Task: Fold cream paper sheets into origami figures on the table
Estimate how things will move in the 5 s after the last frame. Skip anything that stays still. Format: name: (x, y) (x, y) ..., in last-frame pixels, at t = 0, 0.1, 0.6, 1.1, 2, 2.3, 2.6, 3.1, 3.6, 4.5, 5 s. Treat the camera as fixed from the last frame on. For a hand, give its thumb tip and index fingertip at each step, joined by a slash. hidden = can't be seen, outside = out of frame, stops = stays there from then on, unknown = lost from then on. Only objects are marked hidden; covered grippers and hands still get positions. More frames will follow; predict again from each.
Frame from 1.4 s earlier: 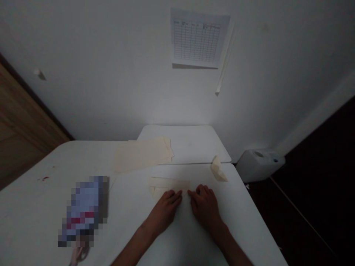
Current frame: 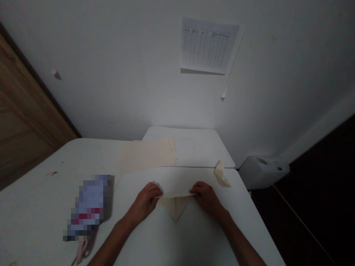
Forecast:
left hand: (160, 195)/(163, 198) (158, 197)/(164, 199) (172, 209)/(179, 198) (173, 206)/(179, 197) (173, 205)/(181, 198) (173, 206)/(180, 198) (173, 206)/(180, 198) (171, 206)/(175, 197) (158, 208)/(163, 197) (162, 195)/(164, 192) (171, 189)/(171, 190)
right hand: (196, 193)/(190, 194) (196, 193)/(189, 194) (195, 195)/(190, 196) (193, 196)/(187, 195) (186, 200)/(180, 197) (186, 201)/(180, 198) (185, 202)/(178, 199) (192, 200)/(186, 192) (197, 199)/(192, 190) (191, 193)/(189, 190) (191, 186)/(191, 187)

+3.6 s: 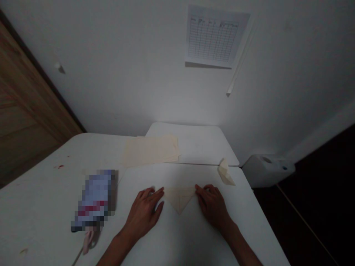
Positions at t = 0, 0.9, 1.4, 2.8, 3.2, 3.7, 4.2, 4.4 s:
cream paper sheet folded into a triangle: (180, 197) (180, 197) (182, 193) (179, 189) (180, 190) (178, 189) (171, 190) (171, 191)
left hand: (162, 203)/(166, 192) (165, 191)/(167, 188) (174, 185)/(174, 186) (173, 210)/(180, 197) (166, 215)/(169, 197) (164, 206)/(166, 197) (164, 194)/(164, 184) (164, 193)/(165, 186)
right hand: (200, 196)/(195, 186) (194, 190)/(192, 187) (194, 183)/(194, 184) (185, 208)/(178, 195) (194, 209)/(192, 192) (187, 201)/(182, 198) (174, 194)/(170, 194) (173, 194)/(170, 194)

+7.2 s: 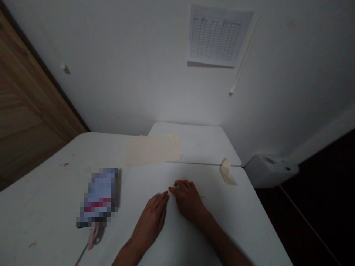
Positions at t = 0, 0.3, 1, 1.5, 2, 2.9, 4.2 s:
cream paper sheet folded into a triangle: (171, 193) (171, 193) (172, 193) (173, 193) (173, 193) (188, 190) (190, 190)
left hand: (164, 208)/(170, 197) (161, 211)/(172, 203) (158, 215)/(172, 203) (163, 212)/(172, 200) (166, 213)/(171, 200) (182, 187)/(184, 187) (185, 190)/(190, 187)
right hand: (177, 196)/(169, 189) (177, 196)/(169, 189) (175, 197)/(167, 191) (177, 196)/(171, 188) (177, 196)/(171, 187) (195, 188)/(194, 180) (196, 187)/(192, 186)

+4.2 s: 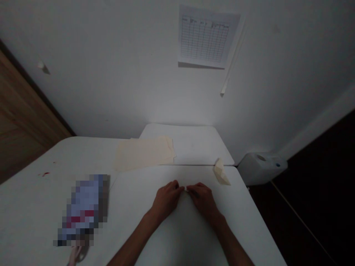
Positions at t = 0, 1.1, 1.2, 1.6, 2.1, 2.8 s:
right hand: (190, 190)/(185, 189) (190, 193)/(183, 189) (191, 195)/(185, 190) (198, 197)/(192, 191) (199, 199)/(187, 193) (201, 200)/(192, 191)

